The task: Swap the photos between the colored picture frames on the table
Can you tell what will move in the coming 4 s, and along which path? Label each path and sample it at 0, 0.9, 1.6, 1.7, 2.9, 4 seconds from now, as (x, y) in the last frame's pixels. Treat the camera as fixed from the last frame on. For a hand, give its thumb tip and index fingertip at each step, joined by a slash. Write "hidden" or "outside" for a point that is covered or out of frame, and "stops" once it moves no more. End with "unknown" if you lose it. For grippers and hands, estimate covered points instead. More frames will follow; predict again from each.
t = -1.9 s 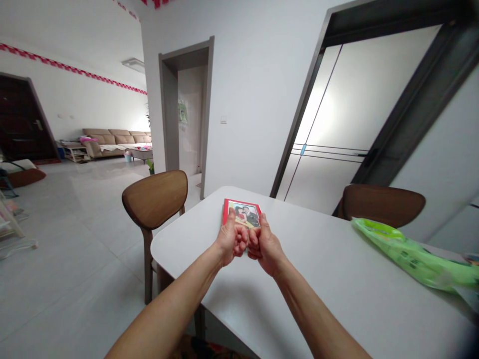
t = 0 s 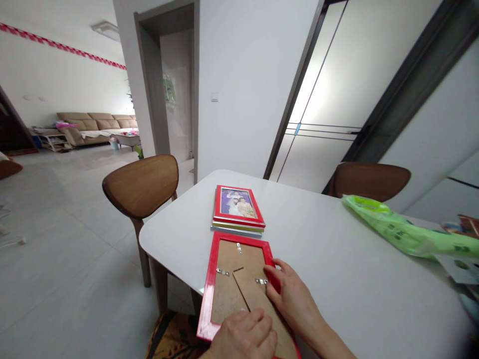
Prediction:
red picture frame: (241, 286) (241, 287) (249, 286) (251, 285) (265, 288) (272, 284)
brown backing board with stand: (242, 285) (239, 285) (246, 287) (249, 286) (218, 272) (187, 269)
left hand: (272, 341)/(275, 335) outside/(233, 305) (238, 330)/(237, 318) (236, 322)/(238, 320) (204, 260)/(205, 259) (292, 339)/(292, 288)
right hand: (272, 282)/(264, 267) (237, 310)/(231, 309) (242, 251)/(240, 251) (244, 251)/(241, 250) (263, 267)/(260, 251) (296, 262)/(299, 241)

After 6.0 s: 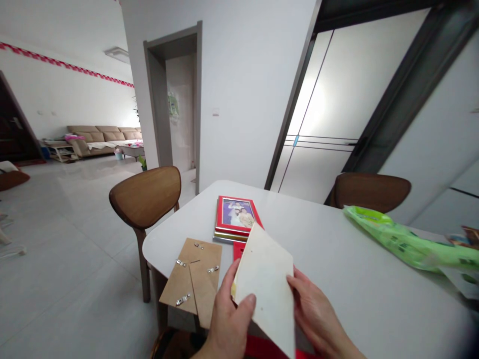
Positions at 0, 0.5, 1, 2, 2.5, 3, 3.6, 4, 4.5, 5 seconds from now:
red picture frame: (266, 303) (266, 303) (266, 303) (269, 294) (268, 292) (271, 294) (266, 293) (261, 295) stops
brown backing board with stand: (195, 278) (195, 278) (194, 276) (269, 290) (267, 289) (272, 290) (268, 286) (259, 291) (261, 293) (257, 296)
photo of couple in red dress and dark suit: (265, 285) (273, 297) (271, 299) hidden hidden hidden hidden hidden hidden hidden
left hand: (250, 297)/(239, 263) (253, 352)/(259, 307) (192, 333)/(205, 285) (268, 343)/(262, 303) outside/(263, 312) outside/(257, 326) outside/(248, 332) outside/(246, 336) stops
right hand: (285, 273)/(276, 259) (286, 275)/(275, 265) (277, 278)/(276, 266) (300, 333)/(288, 307) (296, 326)/(286, 306) (293, 293)/(287, 287) (281, 355)/(261, 334) outside/(262, 343) (246, 288)/(239, 285) (255, 258)/(255, 262)

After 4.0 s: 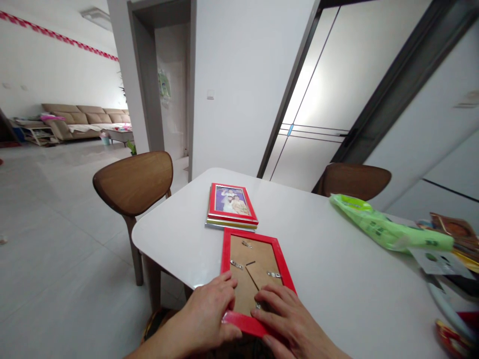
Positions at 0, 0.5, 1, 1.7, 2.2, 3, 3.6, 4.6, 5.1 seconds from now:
red picture frame: (253, 278) (254, 280) (253, 280) (257, 280) (324, 250) (333, 265) (329, 267) stops
red picture frame: (231, 201) (231, 201) (231, 201) (231, 201) (231, 201) (231, 201) (231, 205) (232, 278) (230, 278)
left hand: (239, 339)/(236, 314) (239, 342)/(234, 316) (239, 342)/(235, 315) (264, 330)/(265, 313) (313, 298)/(294, 269) (302, 285)/(302, 267) (223, 224)/(224, 223) (258, 325)/(262, 316) (256, 324)/(260, 316)
right hand: (268, 336)/(251, 320) (237, 271)/(230, 269) (247, 243)/(246, 247) (292, 255)/(287, 252) unknown

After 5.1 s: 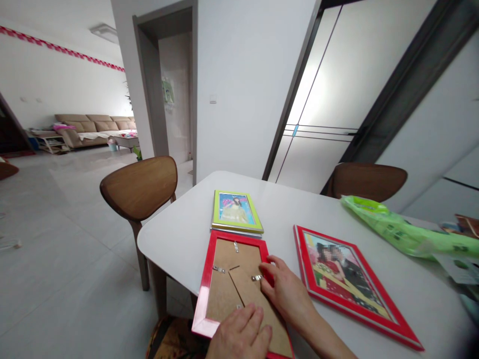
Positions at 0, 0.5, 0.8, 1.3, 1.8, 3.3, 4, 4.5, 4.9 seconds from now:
red picture frame: (237, 285) (237, 285) (238, 286) (238, 286) (240, 286) (253, 288) (258, 290) (261, 287) (257, 287)
brown backing board with stand: (237, 284) (237, 282) (237, 282) (237, 281) (238, 288) (212, 273) (190, 271) (183, 269) (183, 269)
purple wedding photo: hidden hidden hidden hidden hidden (250, 281) (257, 286) (238, 255) (213, 274)
left hand: (265, 337)/(270, 328) (232, 353)/(231, 298) (236, 356)/(229, 301) (237, 357)/(232, 305) outside/(225, 321) (192, 266)/(192, 251) (193, 271)/(193, 248) (242, 298)/(254, 261) (184, 283)/(186, 259)
right hand: (265, 276)/(259, 267) (250, 308)/(238, 298) (239, 315)/(233, 319) (239, 314)/(230, 314) (226, 257)/(225, 260) (257, 273)/(255, 259) (283, 274)/(285, 252) (280, 267)/(284, 247) (281, 271)/(281, 254)

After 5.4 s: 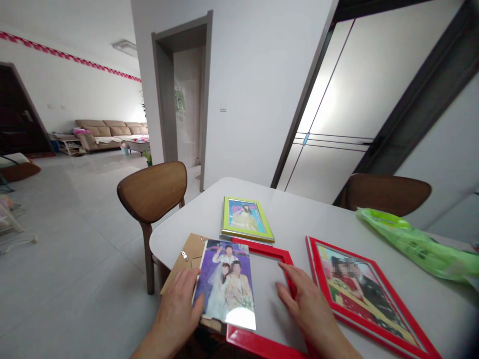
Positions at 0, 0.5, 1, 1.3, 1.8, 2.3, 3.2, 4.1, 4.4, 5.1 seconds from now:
brown backing board with stand: (188, 262) (188, 262) (188, 262) (188, 262) (188, 262) (188, 262) (262, 291) (271, 295) stops
purple wedding photo: (227, 282) (238, 256) (275, 295) (271, 290) (275, 293) (269, 294) hidden hidden hidden hidden
left hand: (200, 294)/(207, 274) (233, 292)/(243, 262) (245, 300)/(242, 267) (251, 339)/(259, 302) (253, 345)/(258, 305) outside/(247, 304) (244, 337)/(245, 294) outside/(262, 307) outside/(261, 309) outside/(259, 308)
right hand: (276, 282)/(276, 264) (251, 259)/(242, 248) (289, 280)/(280, 263) (287, 278)/(276, 259) (287, 278)/(276, 262) (284, 279)/(286, 275) (287, 327)/(278, 301) (286, 290)/(285, 285) (290, 293)/(286, 290) (280, 347)/(262, 341)

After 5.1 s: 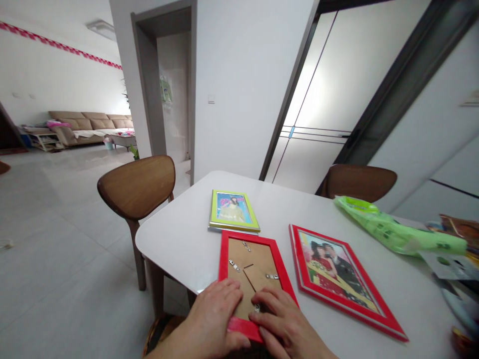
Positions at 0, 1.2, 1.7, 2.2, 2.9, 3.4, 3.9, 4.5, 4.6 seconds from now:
red picture frame: (253, 283) (253, 285) (257, 279) (307, 254) (341, 262) stops
purple wedding photo: hidden hidden hidden (306, 253) (340, 259) (342, 263) stops
lime green picture frame: (233, 209) (233, 209) (233, 209) (233, 209) (233, 209) (239, 207) (267, 224) (246, 284) (246, 281)
left hand: (250, 352)/(244, 295) (244, 353)/(240, 314) (257, 330)/(259, 314) (312, 279)/(280, 236) (315, 277)/(309, 257) (252, 229)/(245, 225) (277, 258)/(273, 242) (221, 288)/(213, 257) (216, 293)/(212, 260)
right hand: (262, 328)/(246, 325) (248, 241)/(249, 246) (294, 257)/(288, 251) (330, 264)/(319, 252) (377, 255)/(375, 249) (259, 256)/(262, 243) (282, 240)/(270, 227) (242, 323)/(222, 302) (238, 321)/(220, 303)

